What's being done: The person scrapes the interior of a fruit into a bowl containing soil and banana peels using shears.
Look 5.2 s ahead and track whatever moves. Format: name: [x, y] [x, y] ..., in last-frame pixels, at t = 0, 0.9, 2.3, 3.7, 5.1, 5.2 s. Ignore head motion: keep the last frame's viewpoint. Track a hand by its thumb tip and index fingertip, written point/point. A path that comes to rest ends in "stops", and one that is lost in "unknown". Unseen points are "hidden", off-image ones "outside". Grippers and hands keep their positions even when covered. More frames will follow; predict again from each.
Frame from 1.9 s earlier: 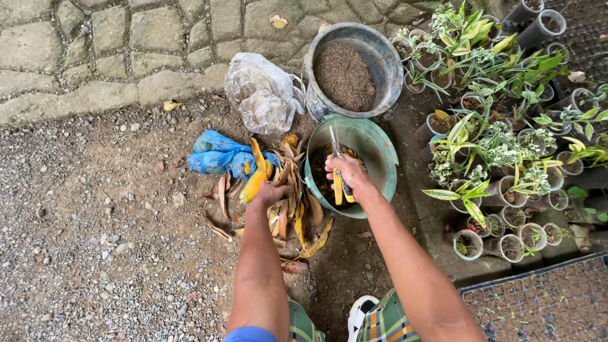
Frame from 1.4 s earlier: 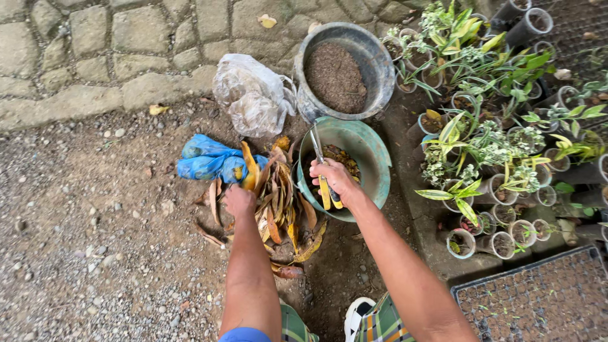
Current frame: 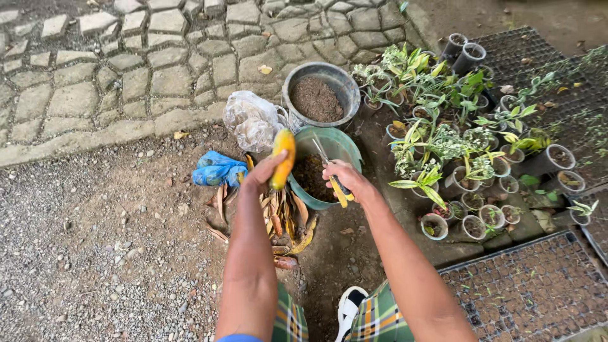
yellow-green papaya: [282, 159] [315, 168] [310, 167] [317, 169] stops
left hand: [285, 151]/[290, 159] [321, 172]/[305, 163] [316, 165]/[293, 154] [313, 151]/[309, 145] [317, 160]/[312, 148] [316, 160]/[313, 150]
right hand: [327, 170]/[324, 168] [332, 180]/[337, 168] [327, 179]/[326, 170] [332, 175]/[330, 168] stops

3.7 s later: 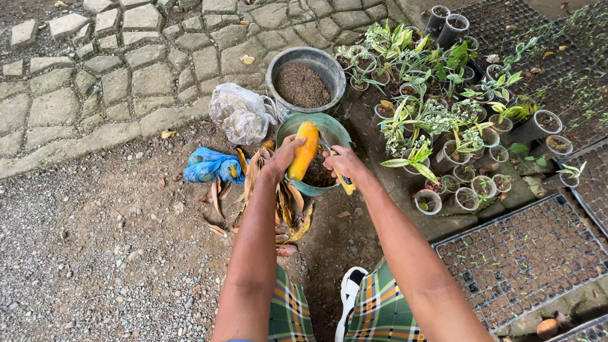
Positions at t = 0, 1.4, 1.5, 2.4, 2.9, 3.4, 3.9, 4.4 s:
left hand: [305, 139]/[304, 135] [309, 147]/[306, 137] [307, 147]/[306, 139] [293, 134]/[303, 142] [304, 136]/[304, 138] [310, 143]/[302, 139] [302, 133]/[306, 138] [310, 142]/[302, 135]

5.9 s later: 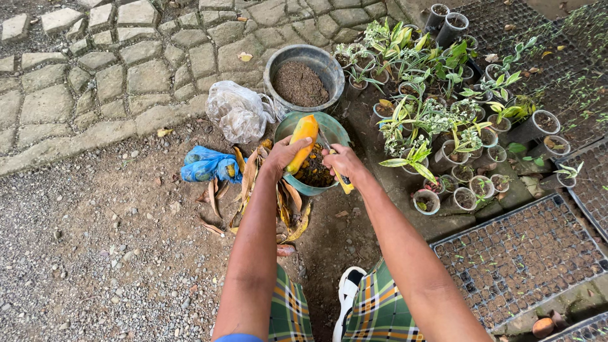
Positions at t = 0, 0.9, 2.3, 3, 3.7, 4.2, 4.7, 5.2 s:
left hand: [310, 140]/[306, 139] [316, 150]/[308, 138] [298, 130]/[308, 137] [305, 137]/[307, 135] [299, 135]/[298, 136] [299, 133]/[302, 139] [294, 127]/[299, 130] [304, 127]/[309, 141]
right hand: [324, 162]/[323, 155] [327, 162]/[327, 157] [329, 162]/[326, 155] [324, 157]/[333, 145] [325, 164]/[324, 153] stops

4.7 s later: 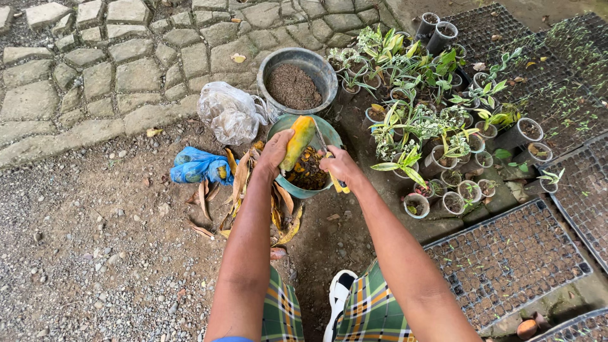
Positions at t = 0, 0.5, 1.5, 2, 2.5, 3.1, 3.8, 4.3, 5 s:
left hand: [291, 130]/[295, 133] [300, 130]/[305, 144] [300, 135]/[301, 139] [295, 133]/[302, 141] [304, 144]/[300, 137] [293, 135]/[300, 135] [302, 134]/[291, 133] [300, 135]/[303, 136] [290, 129]/[300, 135]

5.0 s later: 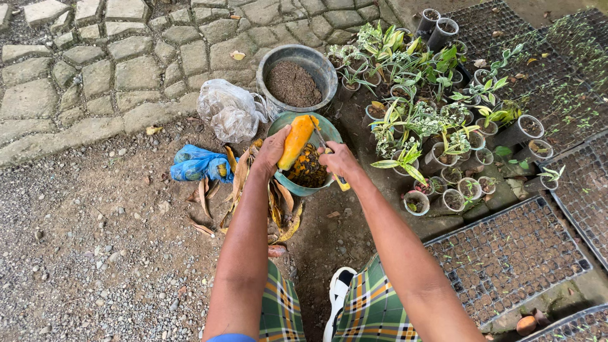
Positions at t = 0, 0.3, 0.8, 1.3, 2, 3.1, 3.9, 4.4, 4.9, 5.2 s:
left hand: [289, 126]/[299, 132] [281, 123]/[297, 132] [286, 121]/[304, 133] [298, 129]/[301, 129] [291, 127]/[301, 136] [305, 134]/[295, 128] [297, 130]/[293, 128] [296, 129]/[297, 127] [303, 135]/[288, 127] [302, 136]/[287, 127]

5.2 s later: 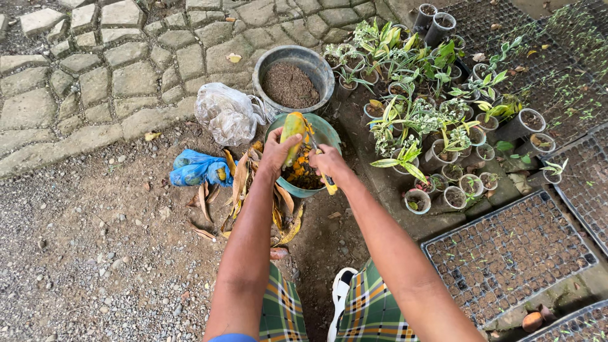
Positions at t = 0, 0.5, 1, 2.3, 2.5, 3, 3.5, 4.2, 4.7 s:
left hand: [301, 137]/[286, 128] [294, 132]/[293, 130] [288, 130]/[296, 129] [307, 140]/[296, 134] [300, 135]/[291, 133] [300, 138]/[298, 132] [291, 131]/[294, 132] [299, 128]/[298, 131] [294, 127]/[299, 131]

